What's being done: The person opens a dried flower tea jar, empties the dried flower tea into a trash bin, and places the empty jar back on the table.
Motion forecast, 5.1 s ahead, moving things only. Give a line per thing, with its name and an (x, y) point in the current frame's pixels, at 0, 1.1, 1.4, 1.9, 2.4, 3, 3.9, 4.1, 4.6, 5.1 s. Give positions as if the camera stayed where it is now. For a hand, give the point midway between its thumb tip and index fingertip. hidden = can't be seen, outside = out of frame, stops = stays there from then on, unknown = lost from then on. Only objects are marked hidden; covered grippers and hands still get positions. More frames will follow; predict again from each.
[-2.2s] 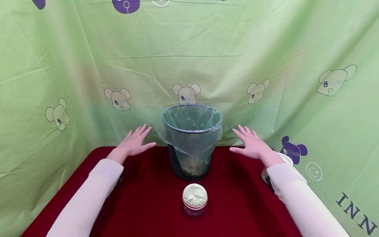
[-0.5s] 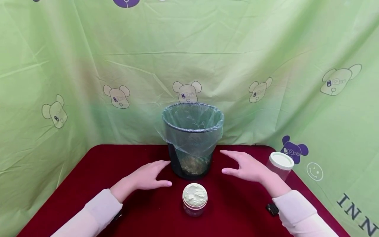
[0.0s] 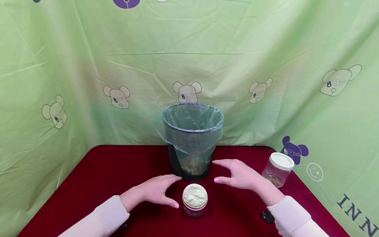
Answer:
left hand: (183, 192) (195, 199) (196, 199) (197, 199) (198, 200) (197, 199) (199, 200) (199, 201) (198, 202) (195, 199)
right hand: (218, 172) (206, 199) (203, 203) (201, 204) stops

